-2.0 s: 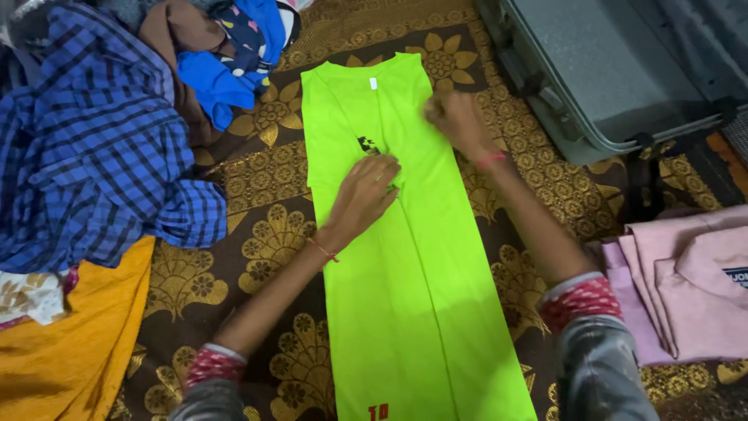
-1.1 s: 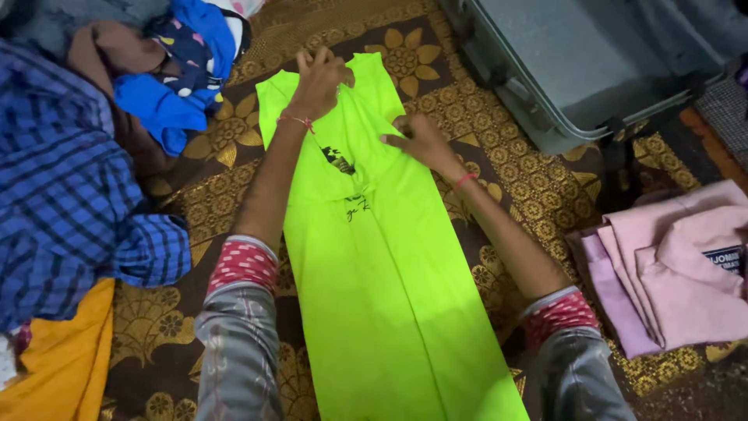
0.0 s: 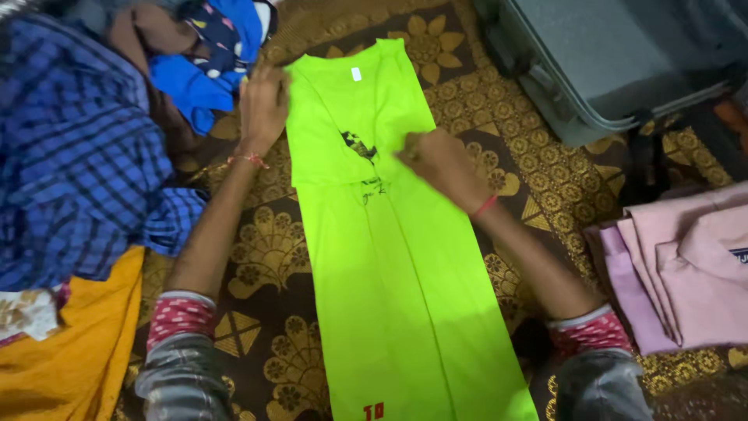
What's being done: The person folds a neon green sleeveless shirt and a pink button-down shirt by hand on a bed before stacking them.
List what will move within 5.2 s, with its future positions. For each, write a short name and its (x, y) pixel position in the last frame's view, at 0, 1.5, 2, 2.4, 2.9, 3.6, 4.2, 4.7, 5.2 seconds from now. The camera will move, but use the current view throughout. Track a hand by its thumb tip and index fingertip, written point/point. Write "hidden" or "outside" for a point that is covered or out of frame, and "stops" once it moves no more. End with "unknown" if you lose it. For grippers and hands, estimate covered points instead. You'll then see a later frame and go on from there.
neon green shirt: (392, 240) (401, 247) (401, 246) (397, 250) (395, 263) (401, 271) stops
left hand: (286, 91)/(288, 82) (383, 195)/(384, 175) (373, 182)/(373, 179) (376, 182)/(370, 171) (374, 228)/(378, 215) (391, 228)/(399, 227) (384, 287)/(395, 279) (358, 255)/(369, 259) (364, 254)/(384, 251)
right hand: (399, 160)/(414, 161) (438, 157)/(428, 142) (445, 169)/(427, 145) (448, 168)/(428, 145) (426, 329)/(459, 334) outside/(450, 401) (490, 418)/(488, 400) outside/(415, 417) outside/(427, 420)

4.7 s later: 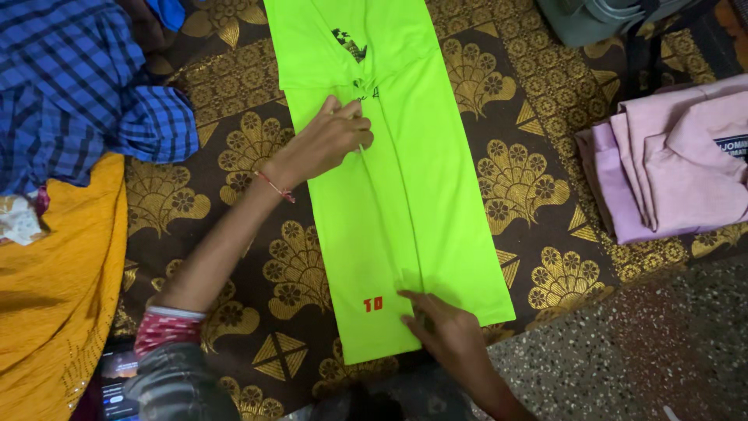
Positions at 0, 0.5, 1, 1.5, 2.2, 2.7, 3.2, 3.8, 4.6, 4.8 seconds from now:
neon green shirt: (388, 158) (389, 157) (386, 158) (384, 157) (381, 168) (379, 170) (381, 176) (369, 115) (367, 105) (367, 109)
left hand: (348, 144)/(359, 148) (354, 142)/(375, 137) (385, 247)/(380, 191) (412, 322)/(398, 265) (341, 351)/(360, 330) (340, 355)/(350, 352) (343, 352)/(351, 347) (308, 157)/(293, 142) (334, 232)/(325, 199) (341, 263)/(340, 235)
right hand: (404, 320)/(404, 292) (415, 322)/(414, 296) (423, 287)/(432, 234) (432, 312)/(430, 260) (503, 303)/(477, 291) (493, 313)/(470, 323) (506, 315)/(486, 322) (452, 146)/(454, 116) (453, 210)/(450, 159) (452, 240)/(440, 198)

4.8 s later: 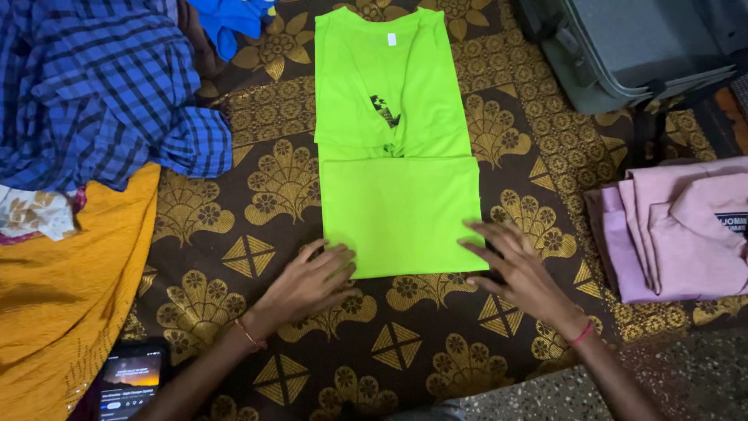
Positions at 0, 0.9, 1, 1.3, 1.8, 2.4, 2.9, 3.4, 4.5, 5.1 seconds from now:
neon green shirt: (397, 150) (396, 209) (395, 211) (397, 223) (401, 163) (396, 153) stops
left hand: (356, 293)/(358, 265) (322, 358)/(333, 345) (323, 362)/(332, 345) (323, 388)/(333, 368) (327, 124)/(318, 99) (322, 153)/(308, 130) (343, 198)/(322, 156) (342, 224)/(345, 204) (345, 83)/(335, 75) (341, 134)/(336, 121)
right hand: (466, 282)/(459, 240) (473, 345)/(465, 334) (477, 345)/(467, 338) (479, 372)/(475, 358) (496, 130)/(489, 116) (473, 170)/(470, 141) (455, 214)/(469, 150) (460, 208)/(461, 171) (444, 80)/(454, 68) (455, 132)/(462, 119)

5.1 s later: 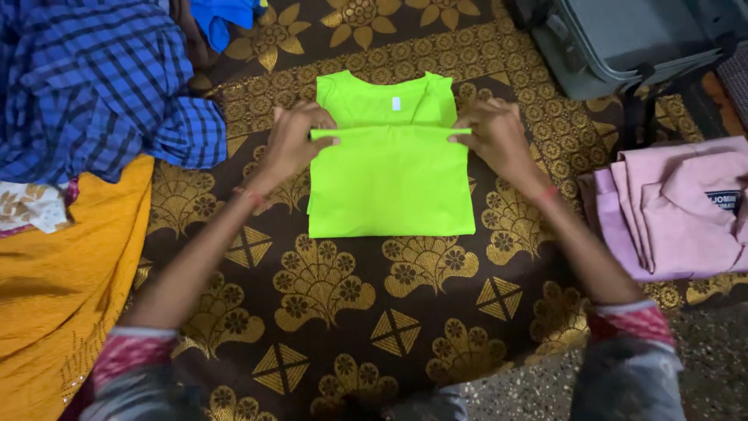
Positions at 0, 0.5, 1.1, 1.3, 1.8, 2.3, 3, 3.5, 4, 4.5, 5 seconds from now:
neon green shirt: (389, 161) (393, 225) (397, 219) (399, 222) (403, 118) (396, 120) (390, 194) (392, 198) (396, 197) (391, 140) (392, 125)
left hand: (335, 143)/(330, 130) (311, 342)/(317, 319) (331, 90)/(321, 80) (338, 83)/(329, 75) outside (357, 164)/(354, 140) (328, 392)/(342, 376) (331, 406)/(345, 389) (333, 357)/(361, 346) (321, 182)/(320, 156) (306, 109)/(296, 94)
right hand: (451, 141)/(457, 128) (487, 344)/(476, 326) (452, 99)/(465, 78) (443, 87)/(455, 60) outside (450, 173)/(449, 150) (468, 366)/(455, 357) (476, 379)/(454, 368) (478, 347)/(464, 341) (462, 185)/(460, 149) (474, 124)/(470, 100)

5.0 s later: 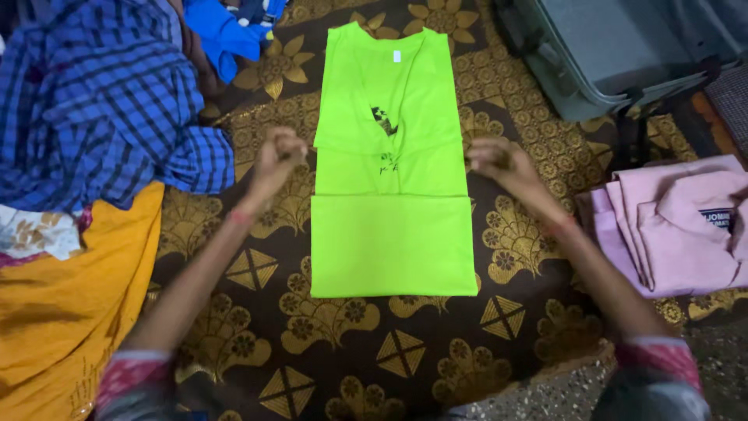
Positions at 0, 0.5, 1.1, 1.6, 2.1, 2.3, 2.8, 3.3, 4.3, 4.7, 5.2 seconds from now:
neon green shirt: (392, 166) (390, 157) (391, 193) (387, 196) (388, 176) (388, 158) (389, 198) (390, 199) outside (715, 229) (721, 234)
left hand: (306, 150)/(296, 135) (349, 20)/(324, 7) (312, 191)/(326, 145) (314, 118)/(301, 101) (329, 89)/(320, 84) (331, 67)/(318, 62) (312, 231)/(330, 223) (324, 257)/(322, 238) (716, 242)/(730, 240) (607, 290)/(648, 284) (608, 281)/(647, 277)
right hand: (474, 167)/(470, 142) (440, 32)/(451, 24) (467, 206)/(450, 169) (450, 134)/(454, 109) (433, 100)/(436, 92) (438, 73)/(444, 66) (448, 234)/(450, 228) (453, 258)/(451, 240) outside outside outside

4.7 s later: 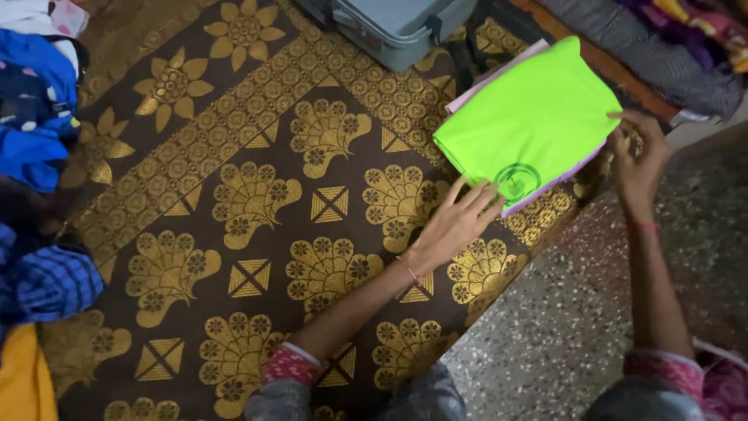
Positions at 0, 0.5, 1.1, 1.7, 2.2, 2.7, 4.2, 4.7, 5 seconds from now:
neon green shirt: (528, 123) (532, 125) (527, 128) (507, 69) (324, 244) (317, 248) stops
pink collared shirt: (497, 72) (497, 72) (497, 72) (497, 72) (497, 72) (497, 72) (551, 127) (590, 116) (450, 161)
left hand: (473, 218)/(497, 198) (470, 210)/(492, 193) (489, 216)/(492, 191) (382, 89)/(377, 72) (239, 313)/(244, 287) (264, 308)/(273, 289) (274, 285)/(284, 279) (281, 277)/(292, 271) (277, 241)/(325, 244)
right hand: (616, 134)/(612, 120) (621, 129)/(616, 119) (641, 117)/(629, 109) (676, 29)/(668, 23) (436, 257)/(419, 242) (573, 191)/(575, 168) (579, 152)/(577, 125) (637, 147)/(636, 114) (484, 208)/(486, 161)

